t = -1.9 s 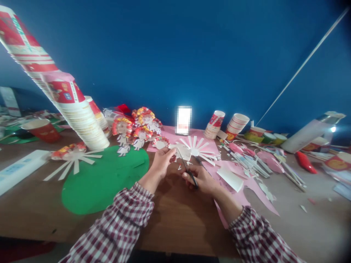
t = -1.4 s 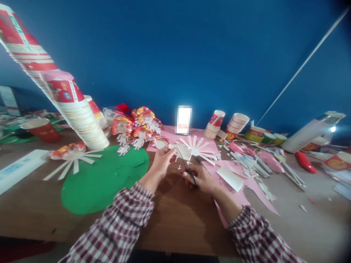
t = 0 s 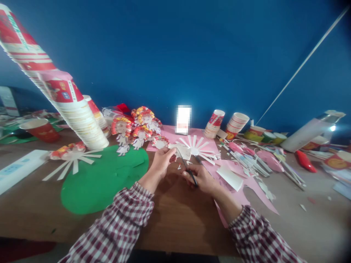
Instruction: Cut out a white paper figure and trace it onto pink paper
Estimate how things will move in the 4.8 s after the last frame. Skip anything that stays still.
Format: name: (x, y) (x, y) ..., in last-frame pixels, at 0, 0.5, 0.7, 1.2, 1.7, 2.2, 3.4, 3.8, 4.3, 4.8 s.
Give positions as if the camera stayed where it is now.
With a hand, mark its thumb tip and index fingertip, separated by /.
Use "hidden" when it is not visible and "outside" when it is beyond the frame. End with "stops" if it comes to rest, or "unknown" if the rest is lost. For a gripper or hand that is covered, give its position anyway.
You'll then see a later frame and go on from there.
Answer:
left hand: (178, 148)/(176, 152) (180, 150)/(178, 151) (181, 151)/(179, 153) (182, 152)/(179, 155) (182, 153)/(179, 157) stops

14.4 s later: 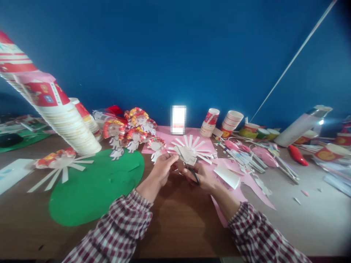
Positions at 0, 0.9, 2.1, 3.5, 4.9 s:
black-handled scissors: (186, 166) (187, 167) (187, 167) (186, 165) (198, 159)
right hand: (183, 172)/(188, 179) (184, 173)/(188, 182) (182, 172)/(189, 180) (183, 172)/(185, 179) (189, 164)/(191, 155)

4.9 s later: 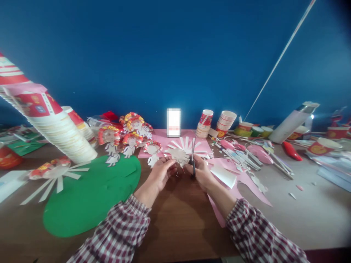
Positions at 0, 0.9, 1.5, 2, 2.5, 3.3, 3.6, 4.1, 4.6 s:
black-handled scissors: (193, 160) (194, 158) (193, 159) (194, 159) (194, 159) (182, 167) (180, 172) stops
white paper figure: (180, 156) (182, 157) (180, 156) (179, 156) (178, 156) (169, 151) stops
left hand: (176, 159)/(173, 159) (174, 159)/(173, 159) (175, 159)/(172, 159) (177, 159)/(173, 159) (177, 159)/(173, 159) (169, 155)/(166, 156) stops
right hand: (184, 165)/(187, 157) (185, 164)/(188, 156) (184, 165)/(187, 156) (185, 164)/(187, 157) (185, 164)/(187, 156) (177, 171)/(177, 170) (174, 175)/(173, 175) (174, 177)/(174, 175) (174, 178)/(173, 176)

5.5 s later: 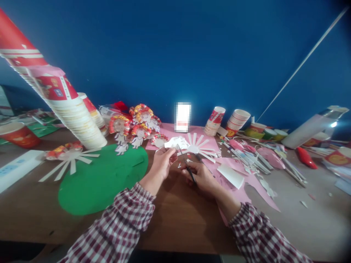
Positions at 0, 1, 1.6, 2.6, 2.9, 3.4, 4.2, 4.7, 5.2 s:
left hand: (177, 148)/(173, 150) (177, 148)/(173, 150) (177, 149)/(174, 151) (178, 150)/(174, 152) (179, 151)/(175, 153) (179, 151)/(174, 152) (179, 151)/(174, 153) (181, 152)/(176, 153) (183, 154)/(177, 155)
right hand: (182, 173)/(180, 170) (183, 172)/(181, 170) (183, 173)/(181, 171) (183, 172)/(185, 174) (183, 171)/(185, 174) (183, 170)/(187, 174) (183, 169)/(187, 175) (182, 171)/(186, 174) (183, 169)/(182, 171)

